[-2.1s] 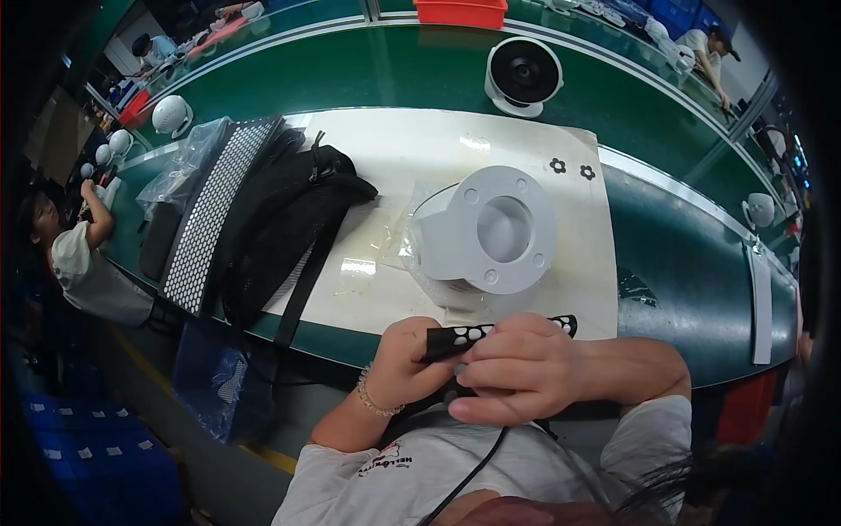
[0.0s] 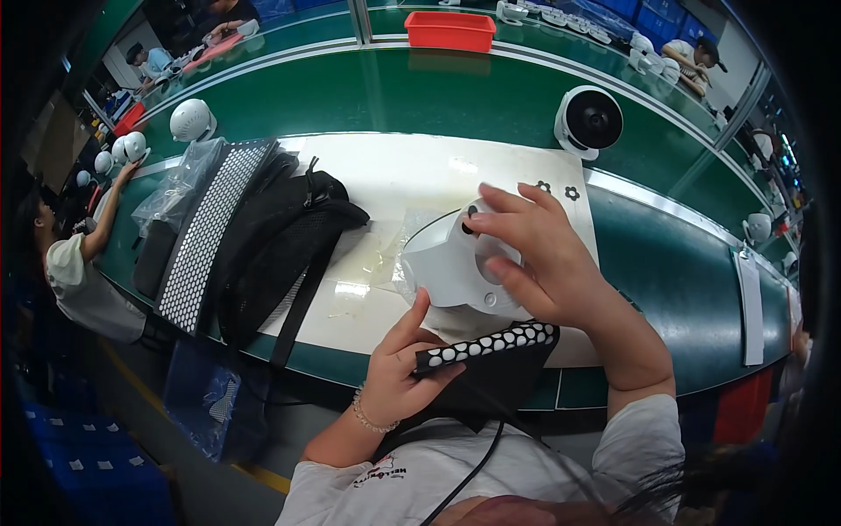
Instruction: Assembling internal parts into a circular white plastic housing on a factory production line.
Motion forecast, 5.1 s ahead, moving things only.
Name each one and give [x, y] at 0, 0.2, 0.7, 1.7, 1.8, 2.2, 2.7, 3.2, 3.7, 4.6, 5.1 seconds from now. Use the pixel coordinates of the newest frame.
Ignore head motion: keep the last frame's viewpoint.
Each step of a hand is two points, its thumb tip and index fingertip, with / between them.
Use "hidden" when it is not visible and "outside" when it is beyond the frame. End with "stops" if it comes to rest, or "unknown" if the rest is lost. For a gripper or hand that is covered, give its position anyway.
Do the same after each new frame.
black sheet of adhesive pads: [489, 362] [488, 359] [483, 361] [464, 362] [468, 362] [461, 356] [480, 361] [479, 360] stops
small white round fan: [460, 260] [468, 258] [466, 263] [475, 262] [474, 263] [476, 263] [479, 262] [478, 264] [480, 265] [499, 266] [498, 263]
small black round pad: [472, 210] [479, 244] [490, 307] stops
left hand: [456, 368]/[445, 353] [456, 366]/[447, 350] [455, 362]/[446, 349] [455, 372]/[453, 347] [453, 372]/[452, 346] [453, 369]/[450, 343] [453, 368]/[447, 346] [452, 369]/[445, 348] [451, 367]/[443, 344] [448, 367]/[403, 297] [446, 366]/[399, 295]
right hand: [497, 258]/[477, 224] [503, 293]/[508, 276] [505, 318]/[498, 307] [499, 368]/[497, 365] [505, 362]/[510, 357] [499, 371]/[493, 372] [541, 302]/[540, 287] [547, 335]/[539, 298] [574, 324]/[542, 290] [532, 286]/[516, 260] [523, 285]/[509, 264]

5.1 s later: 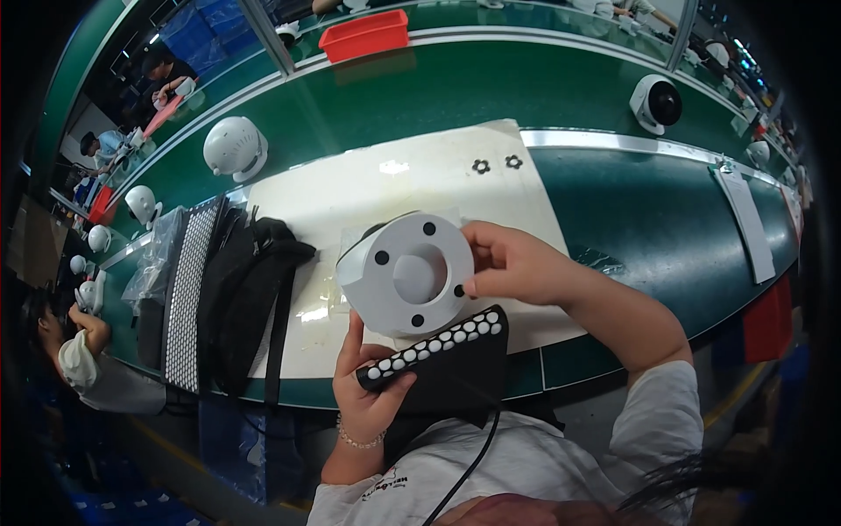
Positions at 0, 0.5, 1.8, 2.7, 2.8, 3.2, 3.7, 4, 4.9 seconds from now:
small white round fan: [407, 274] [504, 219] [673, 109] stops
left hand: [414, 374]/[351, 317] [411, 381]/[353, 325] [418, 387]/[406, 377] [417, 389]/[405, 379] [419, 388]/[406, 380] [420, 391]/[405, 383] [425, 391]/[409, 379] stops
right hand: [461, 280]/[446, 261] [412, 219]/[409, 218] [487, 126]/[477, 121] [455, 152]/[451, 148] unknown

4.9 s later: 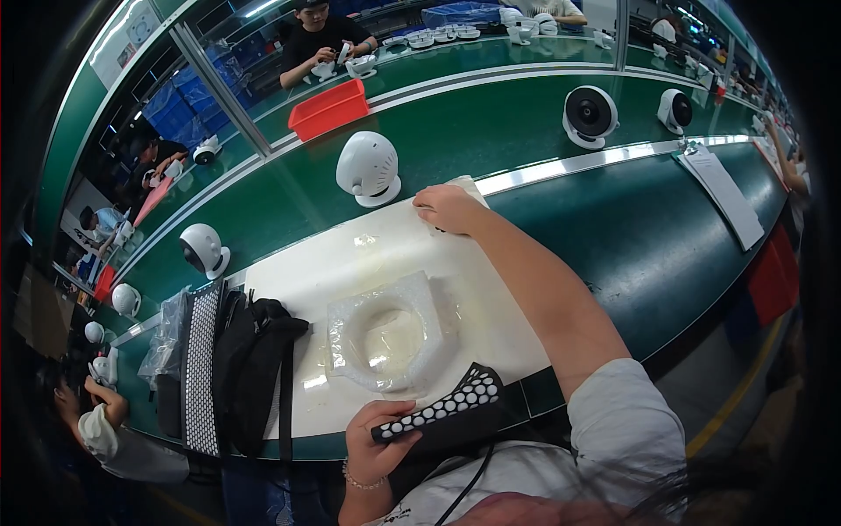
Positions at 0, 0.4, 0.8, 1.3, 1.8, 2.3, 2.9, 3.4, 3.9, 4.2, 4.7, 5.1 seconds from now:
black sheet of adhesive pads: [444, 414] [457, 415] [449, 409] [437, 410] [414, 406] [412, 412] [410, 414] [402, 420] [424, 418] [416, 422] [406, 428] [413, 424]
small white round fan: [368, 167] [386, 163] [390, 176] [384, 332] stops
small black round pad: hidden hidden hidden hidden hidden hidden hidden hidden [350, 304] [340, 315] [334, 313] [329, 314]
small black round pad: hidden hidden hidden hidden hidden hidden hidden hidden [343, 271] [338, 307] [331, 362] [328, 357]
small black round pad: hidden hidden hidden hidden hidden hidden hidden hidden [318, 234] [308, 281] [305, 340] [291, 316]
left hand: [420, 433]/[406, 423] [428, 438]/[417, 423] [424, 431]/[412, 420] [410, 423]/[401, 406] [399, 414]/[381, 397] [393, 415]/[385, 409] [403, 419]/[397, 417] [406, 426]/[395, 428] [403, 432]/[385, 422] [395, 433]/[377, 429] [396, 434]/[372, 422] [397, 436]/[373, 422]
right hand: [423, 211]/[418, 205] [382, 220]/[383, 197] [386, 188]/[399, 172] [410, 321]/[411, 325] [450, 385]/[438, 356] [449, 379]/[448, 361] [445, 390]/[430, 392] [440, 431]/[418, 440] [372, 296]/[336, 239] [376, 316]/[318, 282] [389, 364]/[317, 370] [343, 350]/[313, 318]

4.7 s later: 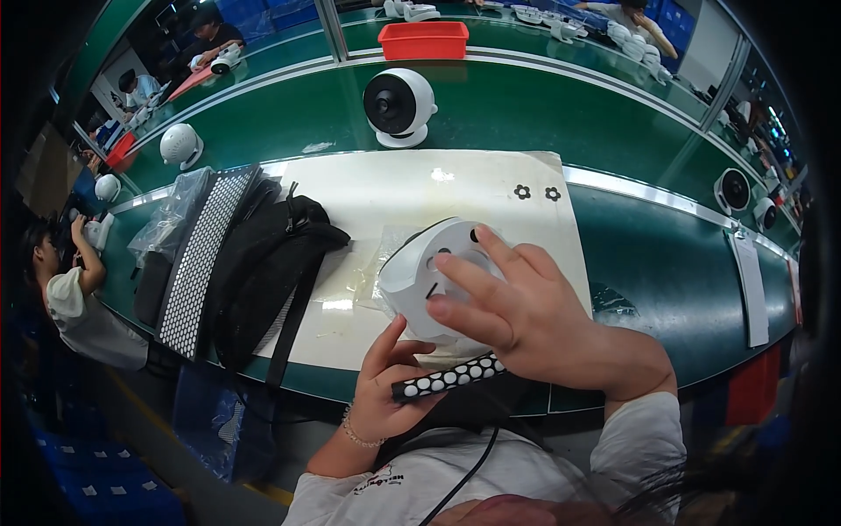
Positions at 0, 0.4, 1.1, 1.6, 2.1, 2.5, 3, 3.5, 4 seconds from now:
black sheet of adhesive pads: [460, 385] [471, 382] [465, 386] [454, 386] [454, 381] [421, 385] [405, 382] [438, 379] [426, 378]
small white round fan: [440, 279] [439, 279] [435, 277] [433, 275] [435, 280] [436, 276] [429, 276] [418, 276] [407, 275]
small black round pad: [474, 234] [467, 233] [455, 232] stops
small black round pad: [432, 289] [429, 283] [423, 272] [420, 260] stops
small black round pad: [442, 252] [438, 217] [418, 261] [449, 328] [443, 326] [439, 324] stops
small black round pad: hidden hidden hidden hidden hidden hidden hidden [477, 281] [468, 302]
left hand: [440, 390]/[429, 371] [443, 391]/[430, 370] [437, 391]/[424, 370] [435, 390]/[422, 369] [430, 387]/[419, 368] [423, 390]/[417, 367] [412, 388]/[407, 355] [408, 387]/[397, 344] [396, 384]/[389, 358]
right hand: [491, 311]/[437, 293] [458, 280]/[444, 230] [454, 292]/[432, 274] [470, 329]/[468, 323] [494, 336]/[466, 322] [460, 379]/[448, 367] [451, 376]/[442, 374] [486, 292]/[488, 282] [486, 305]/[486, 297]

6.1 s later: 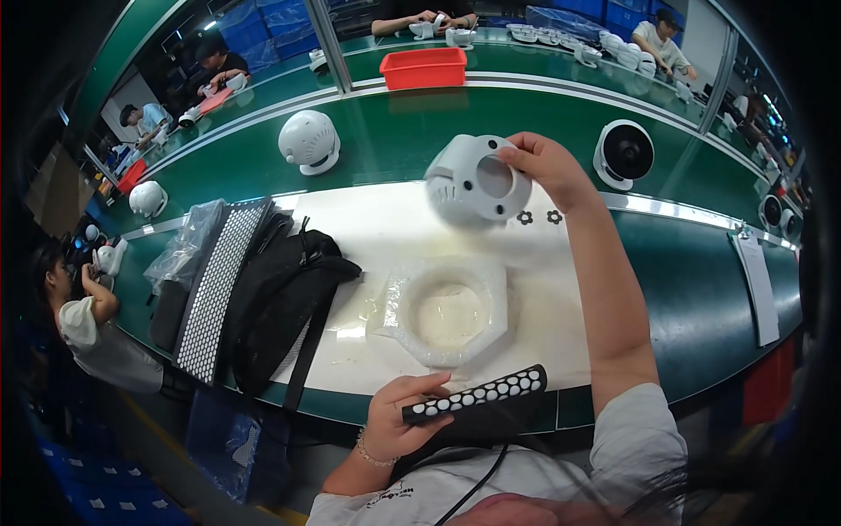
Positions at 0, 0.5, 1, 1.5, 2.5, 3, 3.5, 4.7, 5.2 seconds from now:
black sheet of adhesive pads: [478, 402] [482, 411] [480, 415] [472, 413] [463, 415] [460, 414] [455, 415] [457, 413] [469, 411]
small white round fan: [478, 180] [522, 127] [649, 171] stops
small white round fan: [309, 139] [309, 139] [309, 139] [309, 139] [309, 139] [309, 139] [309, 139] [309, 139] [475, 116]
left hand: [449, 417]/[435, 411] [449, 428]/[436, 418] [448, 430]/[441, 415] [441, 428]/[435, 413] [433, 427]/[427, 412] stops
right hand: [497, 159]/[497, 161] [505, 177]/[508, 170] [497, 187]/[501, 177] [485, 203]/[486, 190] [481, 203]/[482, 190] [479, 203]/[480, 190] [477, 204]/[478, 191] [451, 197]/[458, 177] [466, 149]/[479, 137]

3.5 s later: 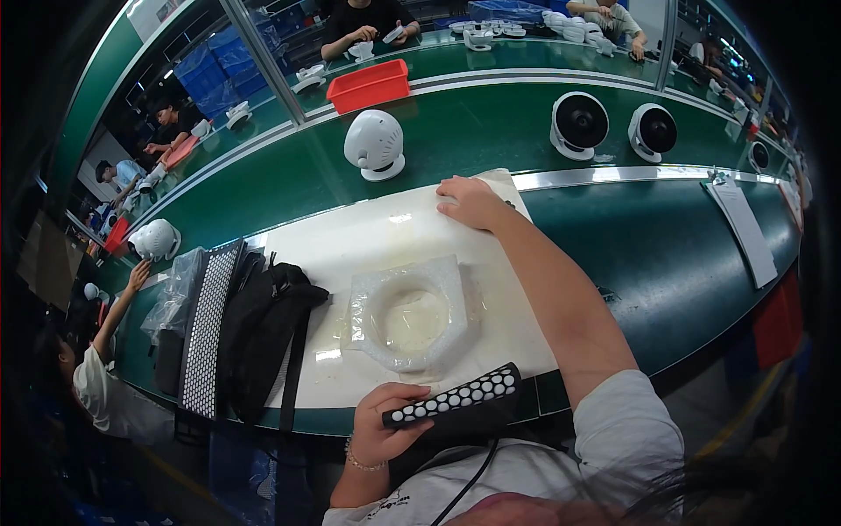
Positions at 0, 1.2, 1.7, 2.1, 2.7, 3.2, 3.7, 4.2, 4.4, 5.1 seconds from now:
black sheet of adhesive pads: [457, 405] [459, 403] [470, 399] [460, 390] [438, 380] [441, 387] [441, 385] [443, 387] [441, 382] [456, 384]
small white round fan: [374, 143] [374, 143] [414, 127] [370, 244] [416, 308] stops
left hand: [431, 423]/[423, 407] [431, 424]/[422, 408] [435, 423]/[432, 404] [432, 410]/[425, 392] [417, 390]/[407, 374] [413, 394]/[398, 388] [415, 392]/[404, 390] [428, 396]/[412, 398] [429, 396]/[414, 397] [432, 399]/[416, 384]
right hand: [443, 207]/[442, 194] [417, 206]/[422, 186] [423, 157]/[433, 144] [420, 206]/[429, 208] [489, 366]/[474, 323] [480, 364]/[476, 347] [485, 352]/[485, 336] [480, 372]/[468, 361] [485, 388]/[460, 395] [448, 275]/[412, 235]

